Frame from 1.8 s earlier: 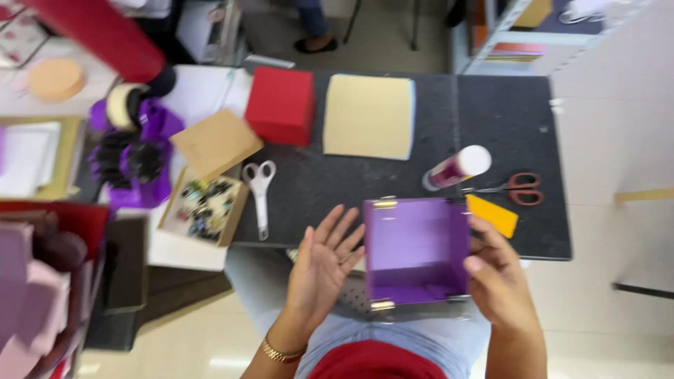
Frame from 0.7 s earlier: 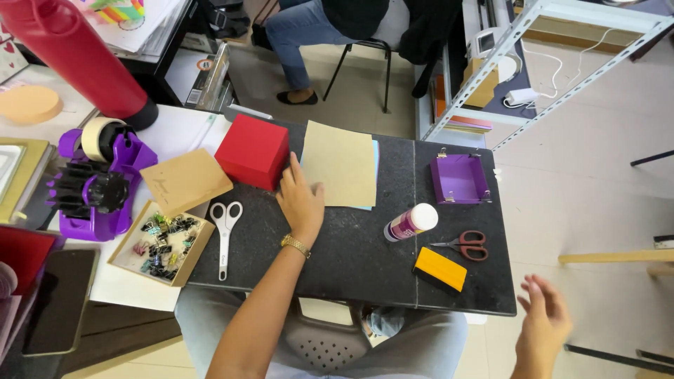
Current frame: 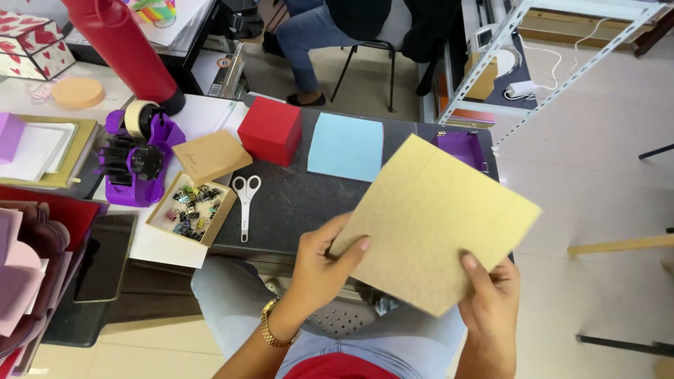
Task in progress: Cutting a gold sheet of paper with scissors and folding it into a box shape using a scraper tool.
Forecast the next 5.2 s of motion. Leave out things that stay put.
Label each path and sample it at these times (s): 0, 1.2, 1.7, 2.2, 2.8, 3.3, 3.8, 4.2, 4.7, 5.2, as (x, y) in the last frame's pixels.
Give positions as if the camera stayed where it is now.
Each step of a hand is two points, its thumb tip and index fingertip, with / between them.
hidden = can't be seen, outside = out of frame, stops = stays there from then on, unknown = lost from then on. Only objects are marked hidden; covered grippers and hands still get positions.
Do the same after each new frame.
gold sheet of paper: (434, 222) (437, 198) (339, 214) (266, 161) (332, 137) (313, 161) (300, 171) (302, 177) (308, 182) (304, 187)
scissors with dark red handles: (464, 212) (464, 212) (464, 212) (468, 215) (462, 282) (400, 332) (402, 338) (404, 346) (405, 351) (400, 348)
left hand: (365, 241)/(370, 217) (362, 257)/(361, 257) (313, 263)/(317, 249) (268, 221)/(258, 200) (341, 216)/(324, 212) (337, 240)/(319, 250) (333, 248)/(309, 255) (335, 253)/(306, 261) (335, 257)/(312, 258) (334, 261)/(307, 265)
right hand: (468, 257)/(468, 267) (486, 233)/(494, 215) (435, 241)/(423, 235) (474, 222)/(472, 210) (448, 311)/(440, 277) (379, 334)/(389, 354) (378, 339)/(388, 361) (381, 344)/(387, 369) (378, 344)/(382, 375) (376, 340)/(387, 372)

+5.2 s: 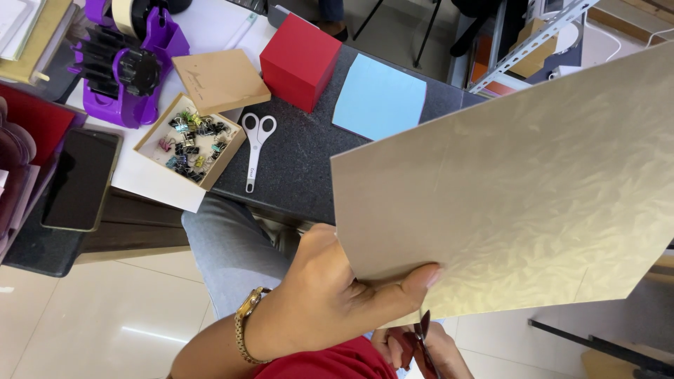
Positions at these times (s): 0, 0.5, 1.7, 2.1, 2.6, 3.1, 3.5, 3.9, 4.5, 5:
gold sheet of paper: (505, 205) (501, 201) (412, 185) (389, 161) (366, 157) (367, 160) (366, 163) (366, 165) (360, 163) (404, 168)
scissors with dark red handles: (420, 342) (418, 343) (531, 306) (496, 306) (445, 318) (444, 321) (441, 323) (441, 325) (440, 325) (561, 295)
left hand: (426, 277)/(383, 271) (427, 274)/(379, 272) (435, 281)/(440, 290) (428, 267)/(426, 266) (430, 285)/(419, 322) (432, 292)/(404, 311) (431, 294)/(400, 313) (431, 297)/(402, 286) (431, 297)/(413, 329) (386, 269)/(377, 284)
right hand: (396, 329)/(402, 363) (395, 334)/(397, 357) (460, 287)/(494, 286) (474, 317)/(465, 281) (438, 360)/(416, 283) (437, 362)/(411, 298) (435, 366)/(412, 300) (434, 370)/(407, 315) (433, 368)/(404, 311) (510, 295)/(511, 280)

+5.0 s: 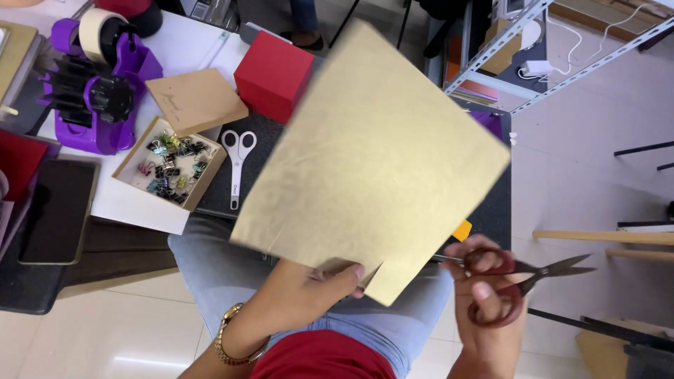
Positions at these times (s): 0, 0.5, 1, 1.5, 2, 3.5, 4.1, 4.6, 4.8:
gold sheet of paper: (369, 171) (402, 206) (386, 150) (399, 151) (417, 150) (405, 144) (404, 141) (402, 134) (412, 152)
scissors with dark red handles: (523, 280) (529, 256) (444, 301) (405, 308) (404, 312) (403, 315) (404, 315) (435, 307) (536, 297)
left hand: (358, 271)/(351, 286) (321, 232)/(343, 197) (375, 242)/(378, 228) (386, 253)/(387, 247) (388, 256)/(379, 268) (380, 255)/(376, 266) (381, 254)/(375, 265) (375, 256)/(369, 269) (380, 261)/(375, 266)
right hand: (479, 285)/(481, 270) (468, 251)/(504, 246) (428, 312)/(421, 299) (393, 328)/(395, 330) (392, 332)/(400, 336) (387, 337)/(385, 339) (385, 332)/(387, 339) (421, 326)/(404, 311) (494, 302)/(490, 276)

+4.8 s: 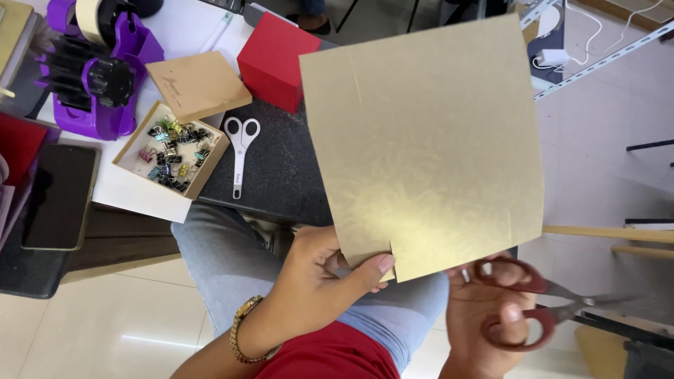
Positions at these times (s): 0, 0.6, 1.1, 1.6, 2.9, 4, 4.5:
gold sheet of paper: (427, 149) (450, 170) (348, 174) (305, 164) (302, 168) (299, 170) (321, 198)
scissors with dark red handles: (550, 303) (563, 287) (459, 314) (414, 330) (414, 337) (453, 313) (450, 326)
left hand: (389, 262)/(383, 268) (396, 337)/(420, 266) (399, 271)/(403, 292) (388, 276)/(385, 274) (391, 286)/(373, 274) (382, 281)/(387, 288) (384, 304)/(354, 251)
right hand: (504, 306)/(501, 279) (493, 266)/(525, 263) (444, 332)/(447, 333) (397, 353)/(392, 347) (396, 361)/(398, 360) (439, 321)/(434, 326) (439, 337)/(415, 304)

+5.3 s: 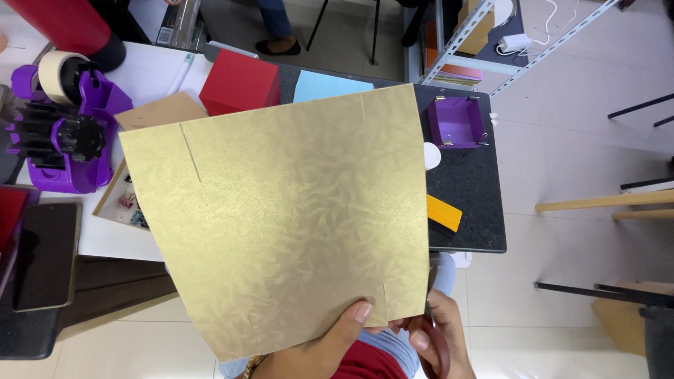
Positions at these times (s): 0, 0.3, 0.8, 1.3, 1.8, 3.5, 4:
gold sheet of paper: (293, 221) (290, 221) (282, 226) (296, 224) (335, 256) (328, 222) (321, 208)
scissors with dark red handles: (430, 321) (428, 320) (424, 321) (467, 289) (515, 276) (443, 305) (434, 302)
left hand: (362, 308)/(320, 258) (362, 308)/(324, 258) (361, 311)/(328, 262) (335, 308)/(317, 271) (345, 335)/(331, 285) (279, 278)/(287, 266) (284, 275)/(290, 279)
right hand: (415, 335)/(401, 304) (408, 330)/(391, 306) (402, 328)/(395, 328) (453, 302)/(422, 297) (493, 289)/(457, 264) (426, 312)/(419, 303) (421, 309)/(411, 311)

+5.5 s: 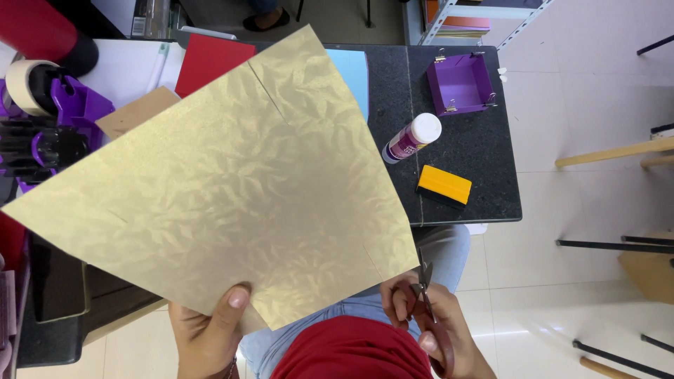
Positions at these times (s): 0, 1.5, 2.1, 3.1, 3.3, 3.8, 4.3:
gold sheet of paper: (247, 189) (249, 198) (248, 198) (285, 179) (311, 191) (376, 228) (360, 287)
scissors with dark red handles: (425, 305) (423, 310) (423, 309) (486, 181) (481, 190) stops
left hand: (241, 288)/(241, 286) (244, 294)/(238, 282) (243, 295)/(239, 282) (268, 262)/(254, 293) (278, 271)/(276, 288) (310, 284)/(295, 302) (261, 301)/(270, 306)
right hand: (421, 326)/(404, 323) (421, 335)/(393, 320) (425, 339)/(407, 332) (497, 182)/(504, 177) (501, 176)/(513, 172) (430, 250)/(436, 224) (448, 286)/(439, 289)

